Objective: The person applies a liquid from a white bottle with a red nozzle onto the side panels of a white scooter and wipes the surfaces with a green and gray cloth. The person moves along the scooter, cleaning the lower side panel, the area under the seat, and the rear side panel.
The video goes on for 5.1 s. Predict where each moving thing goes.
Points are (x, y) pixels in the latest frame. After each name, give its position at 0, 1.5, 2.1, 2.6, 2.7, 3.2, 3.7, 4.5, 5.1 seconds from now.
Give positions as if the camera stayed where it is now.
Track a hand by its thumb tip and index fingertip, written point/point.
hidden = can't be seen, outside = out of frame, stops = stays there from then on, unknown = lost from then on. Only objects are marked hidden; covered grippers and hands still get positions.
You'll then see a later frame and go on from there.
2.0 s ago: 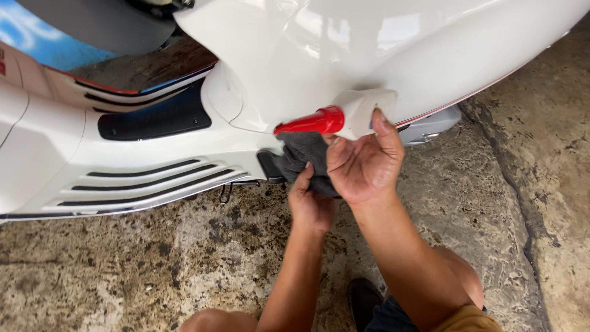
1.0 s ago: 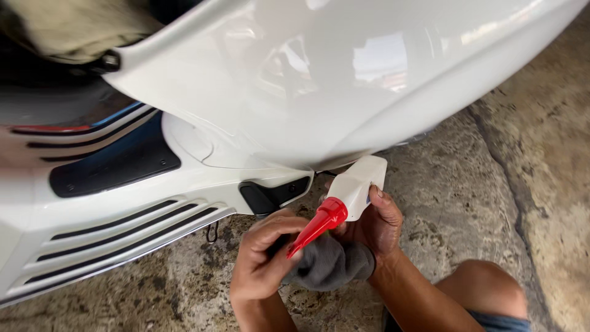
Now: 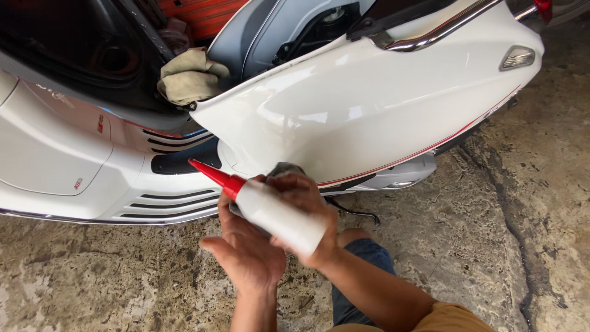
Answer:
white bottle with red nozzle: (267, 208) (228, 243) (233, 235) (262, 238) (266, 240) (239, 252) (224, 251) (183, 249) (197, 233)
green and gray cloth: (281, 175) (323, 227) (301, 219) (283, 208) (292, 212) (294, 211) (249, 206) (260, 210) (297, 228)
left hand: (206, 239)/(240, 185) (219, 242)/(234, 223) (225, 234)/(235, 210) (261, 238)/(263, 223) (273, 244)/(271, 226) (260, 262)/(246, 234) (233, 259)/(237, 230) (166, 274)/(194, 230) (188, 247)/(220, 208)
right hand: (274, 233)/(284, 203) (315, 235)/(306, 219) (309, 215)/(302, 216) (295, 246)/(303, 190) (297, 241)/(295, 208) (361, 219)/(328, 194) (258, 173)/(248, 170) (319, 212)/(327, 180) (361, 250)/(357, 215)

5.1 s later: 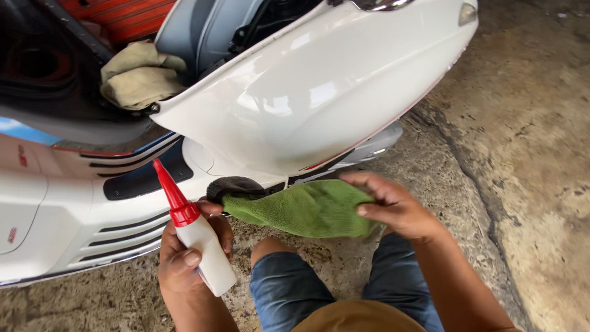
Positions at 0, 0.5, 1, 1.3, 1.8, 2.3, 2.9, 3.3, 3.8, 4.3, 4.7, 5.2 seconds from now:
white bottle with red nozzle: (198, 240) (331, 230) (381, 234) (390, 237) (392, 223) (397, 238) (398, 234) (405, 238) (395, 213) (377, 205) (354, 201) (372, 196)
green and gray cloth: (300, 208) (429, 209) (477, 235) (467, 222) (474, 222) (469, 228) (471, 226) (477, 228) (472, 213) (448, 205) (444, 211) (440, 202)
left hand: (194, 257)/(215, 208) (332, 236)/(353, 209) (370, 236)/(406, 231) (392, 243)/(419, 227) (391, 224)/(417, 209) (396, 240)/(421, 227) (397, 240)/(425, 226) (398, 239)/(432, 232) (401, 219)/(412, 198) (381, 206)/(395, 185) (368, 209)/(375, 189) (384, 196)/(388, 178)
right hand: (361, 215)/(347, 184) (483, 199)/(500, 175) (546, 226)/(578, 208) (508, 224)/(528, 196) (514, 232)/(537, 199) (518, 227)/(546, 195) (519, 224)/(547, 195) (531, 227)/(562, 198) (523, 207)/(553, 179) (500, 201)/(524, 172) (499, 204)/(506, 181) (499, 196)/(488, 203)

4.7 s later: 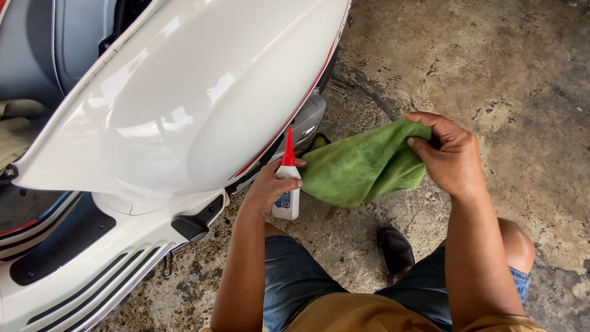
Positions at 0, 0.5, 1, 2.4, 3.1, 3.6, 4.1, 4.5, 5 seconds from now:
white bottle with red nozzle: (288, 183) (297, 173) (327, 185) (322, 200) (304, 186) (329, 144) (288, 145) (302, 148) (333, 104)
green and gray cloth: (367, 164) (363, 157) (352, 164) (358, 178) (341, 159) (348, 86) outside (356, 10) (316, 64)
left hand: (302, 186)/(305, 163) (308, 169)/(308, 150) (332, 188)/(347, 161) (329, 202)/(330, 180) (316, 194)/(312, 173) (330, 129)/(325, 124) (296, 147)/(264, 119) (302, 139)/(275, 118) (342, 83)/(305, 77)
right hand: (408, 142)/(407, 120) (411, 134)/(405, 143) (349, 170)/(340, 163) (361, 150)/(379, 160) (344, 155)/(339, 159) (368, 82)/(354, 76) (257, 36)/outside outside (346, 43)/(329, 46)

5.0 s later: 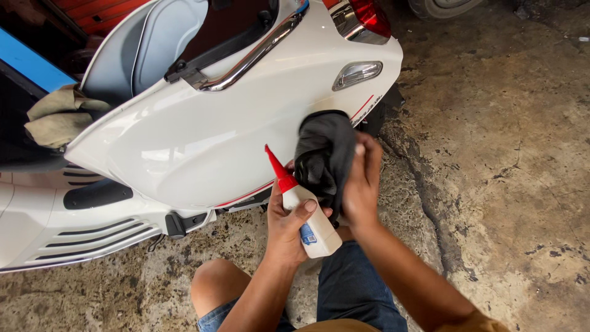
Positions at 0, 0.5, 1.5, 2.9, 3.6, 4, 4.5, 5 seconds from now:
white bottle with red nozzle: (304, 212) (253, 206) (285, 230) (219, 225) (243, 235) (275, 185) (215, 142) (249, 93)
green and gray cloth: (324, 159) (313, 178) (346, 172) (258, 114) (380, 63) (359, 69) (365, 69) (364, 70)
left hand: (314, 201)/(298, 172) (257, 206)/(256, 168) (294, 240)/(302, 195) (216, 221)/(218, 196) (239, 235)/(242, 192) (253, 205)/(268, 174) (219, 166)/(184, 148) (262, 104)/(247, 77)
right hand: (356, 153)/(350, 143) (341, 228)/(334, 191) (363, 167)/(327, 164) (244, 142)/(250, 123) (360, 75)/(370, 68) (346, 85)/(364, 71) (355, 83)/(373, 66) (352, 84)/(372, 67)

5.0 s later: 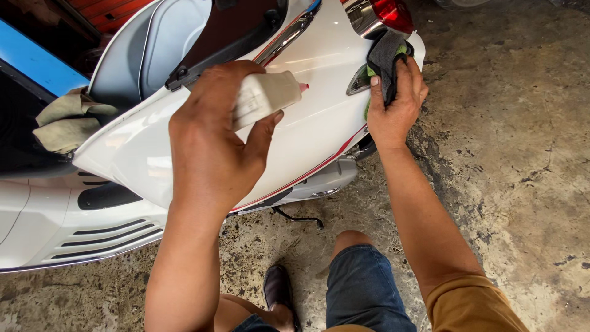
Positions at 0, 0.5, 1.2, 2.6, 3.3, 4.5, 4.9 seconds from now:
white bottle with red nozzle: (263, 98) (227, 119) (125, 194) (91, 205) (92, 204) (107, 225) (116, 219)
green and gray cloth: (388, 65) (352, 90) (309, 84) (199, 167) (205, 158) (304, 120) (339, 159)
left hand: (278, 109)/(261, 80) (234, 136)/(200, 115) (113, 221)/(124, 189) (91, 233)/(100, 203) (92, 231)/(96, 200) (129, 234)/(128, 215) (132, 228)/(140, 207)
right hand: (374, 81)/(397, 61) (340, 112)/(358, 86) (308, 118)/(309, 111) (195, 192)/(194, 175) (202, 181)/(202, 162) (305, 145)/(313, 139) (325, 162)/(354, 155)

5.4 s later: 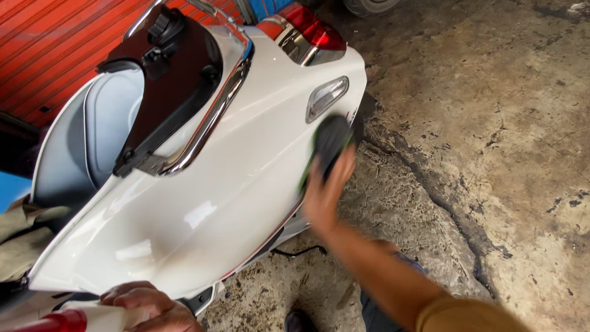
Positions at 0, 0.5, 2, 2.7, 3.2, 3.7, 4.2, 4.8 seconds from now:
white bottle with red nozzle: (88, 319) outside outside outside outside outside outside outside
green and gray cloth: (329, 148) (352, 126) (358, 130) (300, 99) (269, 126) (269, 122) (251, 149) (204, 194)
left hand: (116, 324)/(112, 300) outside/(109, 321) outside outside/(74, 330) outside outside outside outside
right hand: (317, 154)/(350, 134) (337, 134)/(370, 118) (357, 129)/(367, 128) (293, 124)/(308, 104) (267, 160)/(275, 148) (273, 156)/(277, 140) (256, 177)/(250, 148) (212, 224)/(200, 203)

